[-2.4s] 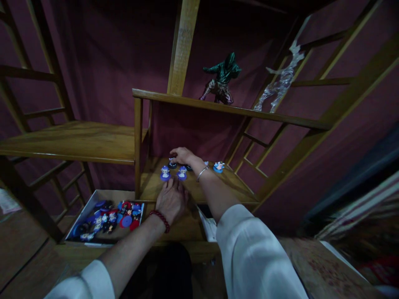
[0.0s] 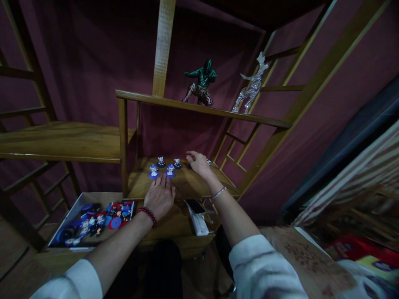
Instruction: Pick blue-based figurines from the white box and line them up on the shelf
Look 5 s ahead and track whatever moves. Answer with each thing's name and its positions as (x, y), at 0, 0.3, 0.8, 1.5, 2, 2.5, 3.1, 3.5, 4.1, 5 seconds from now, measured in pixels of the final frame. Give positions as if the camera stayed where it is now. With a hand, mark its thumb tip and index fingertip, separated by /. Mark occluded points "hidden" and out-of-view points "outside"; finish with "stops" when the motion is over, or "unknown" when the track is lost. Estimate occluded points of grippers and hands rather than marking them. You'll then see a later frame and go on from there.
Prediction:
left hand: (174, 188)/(170, 179) (174, 188)/(171, 179) (174, 188)/(170, 179) (174, 188)/(169, 179) (174, 188)/(169, 179) (173, 188)/(168, 179) (173, 188)/(168, 179) (173, 189)/(168, 179) (173, 189)/(170, 179) (169, 203)/(171, 189)
right hand: (188, 158)/(185, 154) (189, 174)/(187, 170) (180, 179)/(174, 168) (180, 179)/(174, 169) (180, 179)/(174, 170) (180, 179)/(173, 170) (180, 179)/(173, 170) (180, 179)/(173, 170) (180, 179)/(173, 170) (183, 181)/(180, 179)

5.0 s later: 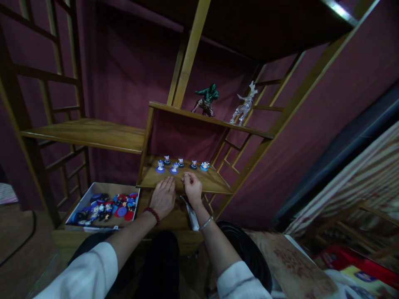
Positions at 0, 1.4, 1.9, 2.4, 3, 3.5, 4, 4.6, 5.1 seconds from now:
left hand: (174, 192)/(176, 182) (113, 226)/(118, 221) (109, 220)/(111, 219) (105, 219)/(108, 216) (107, 217)/(111, 215) (111, 218)/(115, 218) stops
right hand: (186, 175)/(183, 174) (123, 217)/(119, 215) (120, 216)/(117, 211) (119, 215)/(118, 207) (118, 213)/(115, 205) (148, 171)/(147, 164) (158, 165)/(161, 159) stops

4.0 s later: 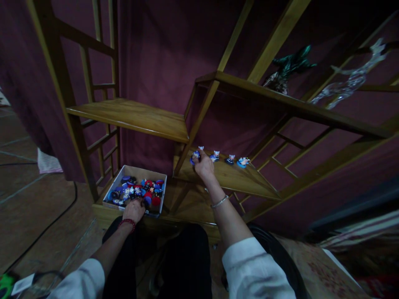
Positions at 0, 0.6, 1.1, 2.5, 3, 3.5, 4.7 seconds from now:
left hand: (141, 204)/(144, 203) (142, 204)/(145, 203) (141, 204)/(144, 203) (144, 209)/(146, 208) (144, 207)/(148, 206) (144, 205)/(147, 204) (207, 177)/(202, 170)
right hand: (195, 156)/(197, 150) (195, 157)/(195, 150) (195, 157)/(196, 149) (154, 206)/(148, 201) (150, 210)/(146, 203) (152, 208)/(147, 200) (198, 160)/(195, 154)

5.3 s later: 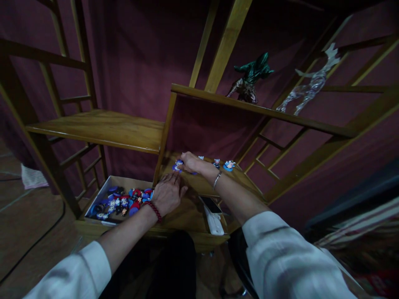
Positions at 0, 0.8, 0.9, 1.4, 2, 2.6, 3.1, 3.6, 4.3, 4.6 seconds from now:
left hand: (186, 187)/(182, 176) (185, 188)/(182, 178) (185, 188)/(181, 178) (177, 198)/(183, 190) (161, 213)/(172, 201) (133, 227)/(146, 217) (124, 220)/(127, 220) (126, 219)/(127, 215) (125, 216)/(127, 214) (124, 215)/(127, 210)
right hand: (178, 167)/(178, 164) (181, 164)/(176, 153) (183, 164)/(180, 153) (174, 185)/(171, 186) (158, 200)/(153, 199) (138, 216)/(132, 215) (135, 218)/(131, 219) unknown

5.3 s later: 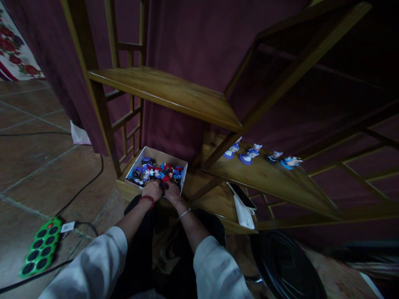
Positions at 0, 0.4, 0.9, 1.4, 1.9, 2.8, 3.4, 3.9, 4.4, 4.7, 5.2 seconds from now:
right hand: (165, 187)/(163, 184) (166, 185)/(164, 184) (175, 174)/(173, 171) stops

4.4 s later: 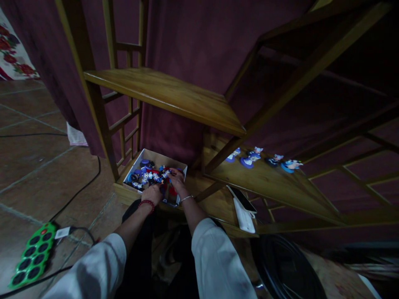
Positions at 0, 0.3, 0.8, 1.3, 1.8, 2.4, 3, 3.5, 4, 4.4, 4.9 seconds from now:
small white figurine with violet-blue base: (166, 174) (166, 174) (170, 175) (169, 181) (168, 183) (166, 185) (165, 185) (166, 187) (175, 192) (183, 192) (181, 189)
left hand: (160, 191)/(161, 188) (160, 191)/(161, 189) (161, 192)/(162, 189) (161, 193)/(164, 190) (159, 192)/(163, 189) (158, 188)/(161, 185) (158, 188)/(160, 184) (163, 189)/(162, 185) (168, 196)/(166, 190) (174, 196)/(172, 188) (170, 190)/(170, 182)
right hand: (168, 173)/(169, 169) (168, 174)/(168, 170) (172, 176)/(171, 169) (171, 181)/(170, 174) (168, 184)/(169, 177) (168, 185)/(168, 179) unknown

